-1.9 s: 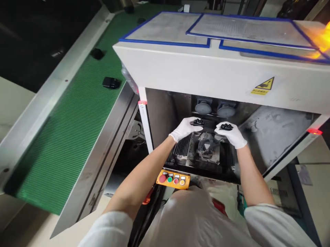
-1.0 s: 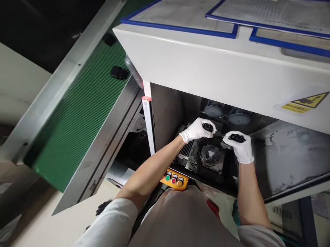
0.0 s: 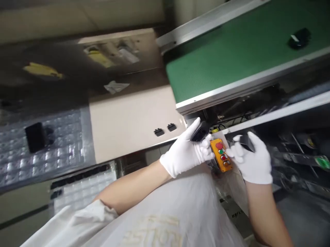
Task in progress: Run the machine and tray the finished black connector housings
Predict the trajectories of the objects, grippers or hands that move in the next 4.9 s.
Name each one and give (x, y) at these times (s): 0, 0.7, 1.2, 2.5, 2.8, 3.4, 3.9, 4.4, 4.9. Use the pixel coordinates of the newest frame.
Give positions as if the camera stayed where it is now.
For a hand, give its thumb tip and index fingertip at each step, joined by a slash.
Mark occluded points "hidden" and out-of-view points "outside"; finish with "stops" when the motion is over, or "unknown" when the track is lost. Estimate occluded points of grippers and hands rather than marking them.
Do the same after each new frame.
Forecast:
black connector housing: (200, 132) (52, 129) (55, 114) (107, 130) (103, 141) (101, 143) stops
black connector housing: (246, 143) (100, 123) (99, 111) (126, 126) (122, 133) stops
black connector housing: (159, 132) (159, 132) (159, 132) (159, 132) (159, 132) (159, 132) (161, 140) outside outside
black connector housing: (172, 127) (172, 127) (172, 127) (172, 127) (172, 127) (170, 128) (203, 151) outside outside
left hand: (199, 116)/(206, 135) (26, 128)/(75, 127) (30, 108)/(74, 115) (111, 131)/(114, 128) (106, 142)/(107, 135) (159, 135)/(162, 126) (163, 138)/(164, 136) outside outside
right hand: (253, 133)/(240, 141) (92, 113)/(90, 120) (94, 102)/(89, 108) (119, 132)/(121, 127) (120, 138)/(118, 135) (167, 130)/(165, 127) (206, 144)/(203, 145) outside outside

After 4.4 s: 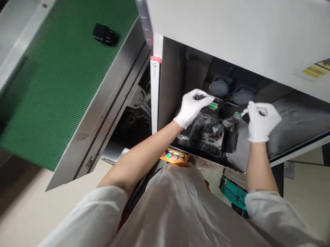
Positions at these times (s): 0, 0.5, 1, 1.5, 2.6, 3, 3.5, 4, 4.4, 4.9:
black connector housing: (199, 97) (217, 100) (215, 101) (217, 108) (211, 107) (209, 106) hidden hidden hidden hidden
black connector housing: (262, 113) (242, 111) (241, 111) (236, 115) (240, 114) (240, 114) hidden hidden hidden hidden
left hand: (214, 99)/(207, 99) (227, 103)/(222, 103) (228, 105)/(221, 104) (227, 97)/(223, 105) (193, 118)/(194, 125) (124, 207)/(130, 205) outside outside outside outside
right hand: (247, 104)/(247, 108) (234, 104)/(233, 108) (234, 104)/(233, 110) (238, 104)/(232, 111) (241, 123)/(238, 120) (177, 165)/(176, 158) (164, 170)/(167, 156) (133, 211)/(133, 215) outside/(37, 246) outside

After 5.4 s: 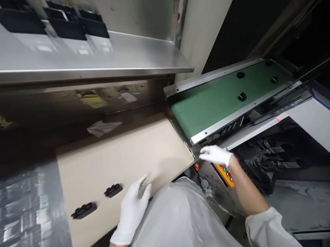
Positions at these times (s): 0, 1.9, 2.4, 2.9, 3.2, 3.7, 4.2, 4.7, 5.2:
black connector housing: (240, 75) (242, 72) (180, 122) (46, 209) outside outside outside (26, 233) (34, 223)
black connector housing: (242, 97) hidden (176, 141) (171, 133) (149, 170) (134, 182) (140, 182) (143, 176) (146, 171)
right hand: (200, 158)/(200, 157) (242, 73)/(242, 70) (179, 143)/(170, 138) (166, 146)/(159, 128) (143, 181)/(140, 158) (117, 199)/(125, 168) (119, 205)/(132, 168) (125, 196)/(136, 160) (129, 186)/(140, 155)

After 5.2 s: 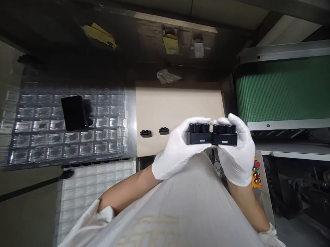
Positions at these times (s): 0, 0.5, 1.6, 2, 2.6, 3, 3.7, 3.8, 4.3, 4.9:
black connector housing: (200, 134) (199, 131) (201, 143) (198, 143) stops
black connector housing: (225, 135) (213, 132) (228, 146) (225, 147) (223, 146) (223, 145) (224, 147) (224, 147) (218, 145) (209, 145)
left hand: (215, 145)/(208, 122) (203, 143)/(210, 110) (211, 151)/(198, 113) (210, 153)/(196, 115) (209, 152)/(195, 113) (209, 154)/(194, 112) (210, 156)/(195, 114) (210, 157)/(195, 114) (212, 153)/(197, 116) (204, 143)/(195, 127)
right hand: (214, 140)/(230, 117) (208, 138)/(217, 112) (212, 143)/(235, 122) (212, 143)/(235, 121) (210, 143)/(235, 120) (209, 141)/(233, 118) (209, 145)/(235, 121) (209, 145)/(235, 121) (207, 142)/(226, 121) (204, 144)/(215, 127)

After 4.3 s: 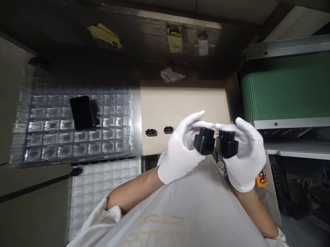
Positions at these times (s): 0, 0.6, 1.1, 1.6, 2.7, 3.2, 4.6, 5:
black connector housing: (205, 141) (205, 142) (189, 128) (183, 140) (192, 132) (194, 148) (188, 146) (188, 150)
black connector housing: (227, 144) (218, 144) (223, 131) (231, 145) (230, 136) (232, 154) (221, 152) (226, 166)
left hand: (222, 152)/(205, 114) (212, 142)/(203, 125) (187, 115)/(201, 122) (180, 150)/(189, 139) (204, 144)/(201, 131) (210, 152)/(211, 141) (203, 151)/(201, 139) (196, 148)/(204, 143)
right hand: (215, 141)/(237, 120) (211, 143)/(224, 125) (231, 127)/(218, 123) (233, 147)/(222, 142) (224, 140)/(223, 132) (213, 156)/(214, 143) (205, 159)/(208, 148) (214, 169)/(206, 152)

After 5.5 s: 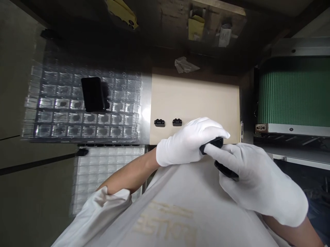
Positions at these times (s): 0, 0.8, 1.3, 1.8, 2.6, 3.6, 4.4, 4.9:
black connector housing: (159, 123) (159, 123) (159, 123) (159, 123) (159, 123) (159, 123) (161, 132) (189, 169)
black connector housing: (212, 144) (210, 141) (210, 144) (210, 131) (218, 128) stops
black connector housing: (226, 169) (223, 163) (254, 171) (248, 162) (232, 129) stops
left hand: (215, 144)/(231, 141) (212, 141)/(227, 141) (216, 146)/(227, 144) (211, 139)/(214, 131) (214, 134)/(214, 128) (179, 133)/(176, 139) (168, 133)/(162, 131) (194, 170)/(190, 161)
right hand: (231, 171)/(203, 153) (228, 167)/(207, 156) (247, 183)/(236, 177) (239, 162)/(226, 149) (236, 131)/(234, 128) (214, 136)/(216, 141) unknown

